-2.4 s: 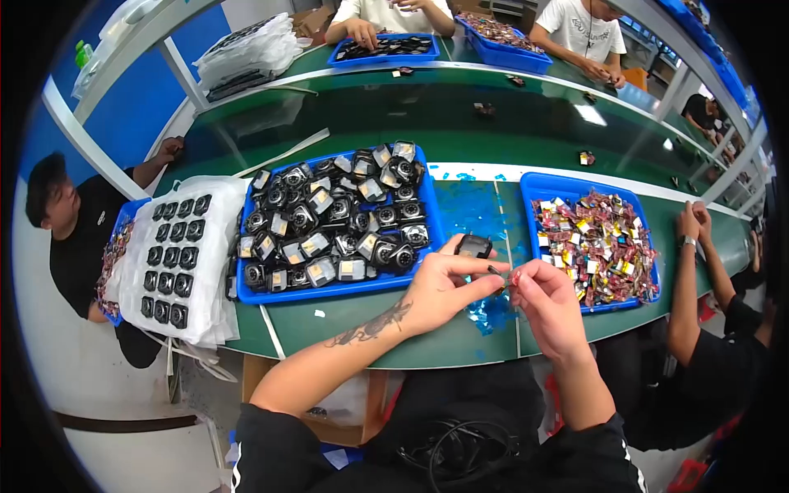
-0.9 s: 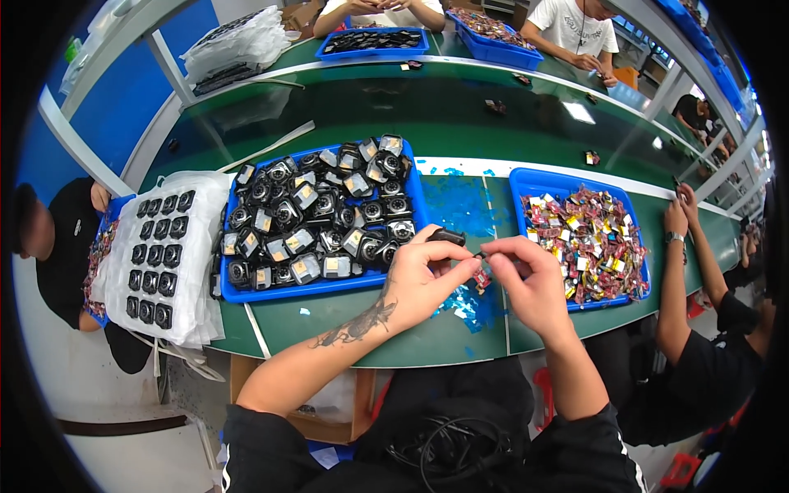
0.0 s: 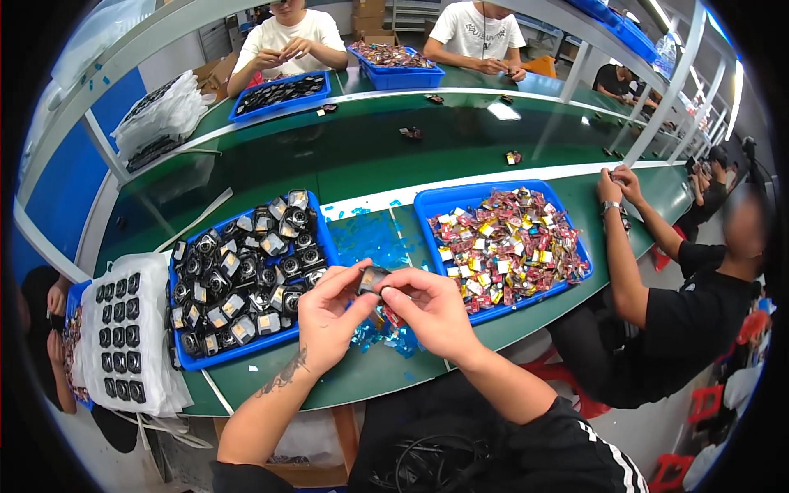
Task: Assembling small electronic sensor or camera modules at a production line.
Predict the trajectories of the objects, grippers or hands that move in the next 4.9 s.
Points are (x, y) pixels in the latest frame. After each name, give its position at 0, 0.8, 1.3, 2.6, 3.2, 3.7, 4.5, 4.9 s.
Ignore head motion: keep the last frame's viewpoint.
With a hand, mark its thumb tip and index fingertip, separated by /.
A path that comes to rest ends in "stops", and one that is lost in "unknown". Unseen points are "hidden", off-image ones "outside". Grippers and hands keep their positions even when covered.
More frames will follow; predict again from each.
black camera module housing: (374, 280) (362, 268) (379, 280) (369, 268) (376, 291) (379, 298) (385, 287) (384, 288)
small red circuit board with battery: (388, 313) (391, 311) (379, 309) (384, 293) (385, 307) (391, 310) (386, 305) (388, 304)
left hand: (370, 291)/(366, 260) (364, 277)/(366, 252) (384, 297)/(386, 264) (364, 279)/(368, 251) (377, 301)/(388, 267) (386, 312)/(394, 296) (395, 311)/(403, 283) (394, 310)/(401, 286)
right hand: (387, 296)/(379, 291) (412, 293)/(400, 279) (397, 290)/(397, 285) (415, 289)/(420, 273) (414, 304)/(414, 293) (417, 300)/(415, 294) (407, 303)/(419, 279) (409, 304)/(423, 279)

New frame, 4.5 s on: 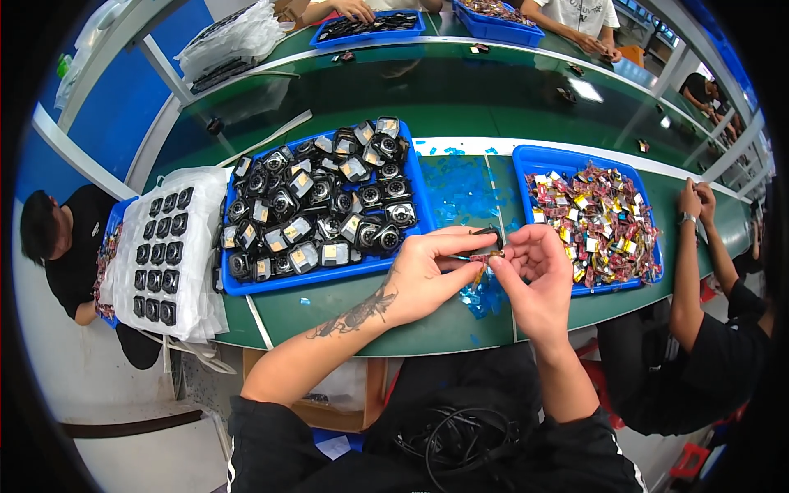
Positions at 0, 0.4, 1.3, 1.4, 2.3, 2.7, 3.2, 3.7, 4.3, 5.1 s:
black camera module housing: (486, 237) (486, 238) (480, 115) (471, 126) (500, 127) stops
small red circuit board with battery: (483, 256) (486, 256) (474, 119) (464, 130) (487, 128) stops
black camera module housing: hidden hidden hidden hidden (443, 210) (449, 232) (452, 236) (445, 242) (444, 235) (465, 218)
small red circuit board with battery: hidden hidden hidden hidden hidden (554, 225) (486, 227) (476, 235) (469, 249) (470, 246)
left hand: (478, 266)/(492, 237) (478, 264)/(491, 240) (395, 240)/(381, 222) (392, 245)/(381, 228) (440, 218)/(438, 182) (450, 224)/(455, 221) (479, 255)/(479, 224) (466, 245)/(464, 234) (474, 239)/(478, 241) (456, 233)/(462, 187)
right hand: (493, 260)/(511, 237) (494, 261)/(515, 238) (482, 126)/(495, 113) (471, 132)/(486, 120) (507, 261)/(515, 239) (552, 228)/(553, 225) (484, 222)/(491, 221) (475, 226)/(484, 226) (497, 243)/(488, 218) (477, 227)/(475, 214)

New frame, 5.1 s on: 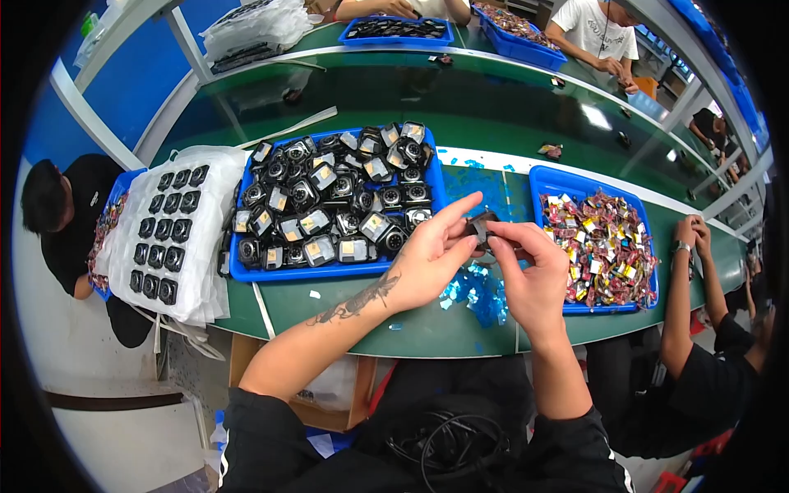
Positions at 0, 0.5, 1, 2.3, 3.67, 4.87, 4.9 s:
black camera module housing: (483, 229) (492, 231) (496, 239) (495, 257) (501, 247) (487, 248) (485, 247)
small red circuit board with battery: (486, 256) (491, 268) (488, 266) (505, 276) (503, 263) (488, 260) (486, 260)
left hand: (473, 242)/(481, 199) (483, 248)/(496, 217) (480, 250)/(496, 222) (476, 269)/(486, 262) (490, 276)/(500, 254) (485, 265)/(485, 205) (485, 263)/(484, 205)
right hand: (494, 239)/(494, 226) (495, 244)/(496, 236) (496, 245)/(514, 244) (503, 274)/(506, 262) (502, 273)/(516, 260) (494, 263)/(509, 231) (494, 262)/(509, 230)

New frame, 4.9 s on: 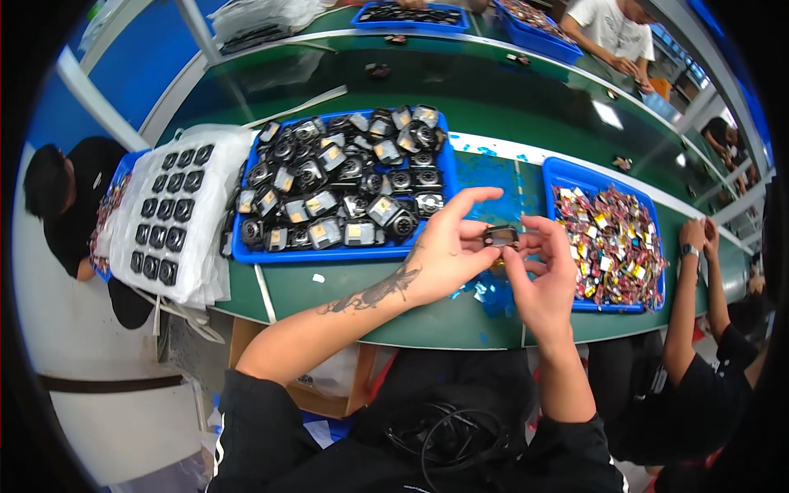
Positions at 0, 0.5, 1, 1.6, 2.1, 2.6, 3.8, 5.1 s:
black camera module housing: (501, 235) (510, 128) (518, 123) (548, 129) stops
small red circuit board with battery: (501, 249) (513, 140) (522, 135) (553, 137) stops
black camera module housing: hidden hidden hidden (462, 205) (471, 195) (494, 225) (486, 212) (509, 220)
small red circuit board with battery: hidden hidden hidden hidden (596, 214) (517, 260) (526, 267) (503, 251)
left hand: (497, 253)/(499, 194) (390, 208)/(401, 183) (397, 190)/(400, 180) (447, 186)/(460, 185) (483, 215)/(496, 203) (508, 279)/(510, 265) (489, 220)/(505, 198) (497, 240)/(511, 202)
right hand: (507, 252)/(523, 220) (506, 135)/(522, 124) (515, 121)/(517, 118) (543, 209)/(556, 199) (603, 216)/(603, 215) (526, 254)/(531, 249) (545, 245)/(556, 239) (505, 231)/(508, 227)

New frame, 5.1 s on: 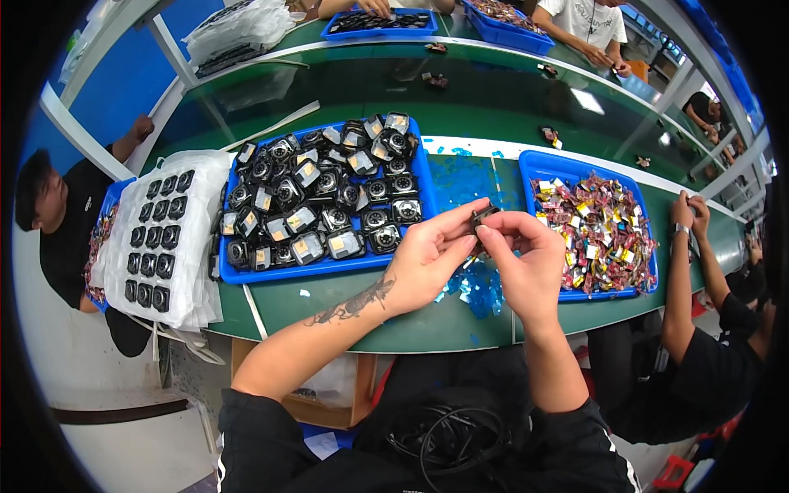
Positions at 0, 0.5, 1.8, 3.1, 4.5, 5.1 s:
black camera module housing: (485, 219) (487, 221) (490, 223) (494, 231) (496, 115) (496, 115)
small red circuit board with battery: (481, 250) (484, 253) (500, 252) (492, 247) (503, 123) (503, 123)
left hand: (474, 240)/(485, 200) (475, 243)/(487, 202) (463, 253)/(487, 241) (481, 256)/(495, 225) (381, 188)/(365, 185) (435, 197)/(452, 212)
right hand: (482, 231)/(484, 226) (486, 234)/(487, 227) (504, 258)/(509, 243) (496, 253)/(516, 244) (492, 124)/(502, 115) (541, 211)/(547, 204)

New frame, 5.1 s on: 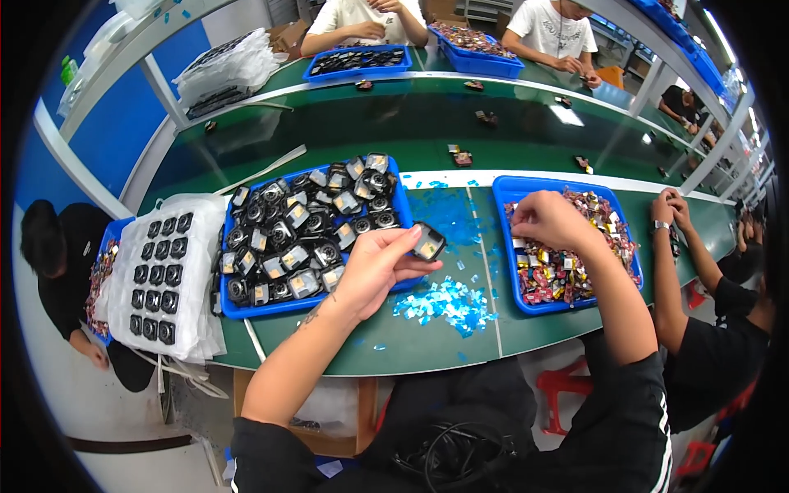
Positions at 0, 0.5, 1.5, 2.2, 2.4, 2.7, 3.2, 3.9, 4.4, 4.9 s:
black camera module housing: (427, 243) (417, 245) (404, 234) (424, 235) (428, 243) (434, 251) (413, 235) (426, 236) (446, 236) (453, 236)
small red circuit board with battery: hidden (534, 213) (466, 205) (457, 255) (460, 266) (462, 267) (452, 248) (433, 258) (446, 266) (447, 270)
left hand: (413, 229)/(431, 242) (418, 236)/(414, 227) (413, 227)/(409, 209) (449, 269)/(446, 258) (448, 274)/(445, 263) (444, 271)/(444, 260) (440, 259)/(437, 248) (423, 235)/(434, 221) (441, 257)/(451, 225) (445, 257)/(453, 223)
right hand: (517, 232)/(522, 224) (540, 208)/(541, 205) (477, 205)/(476, 198) (463, 252)/(458, 253) (459, 254)/(458, 263) (461, 248)/(462, 263) (469, 247)/(468, 235) (440, 262)/(435, 245) (452, 250)/(454, 243) (457, 251)/(456, 244)

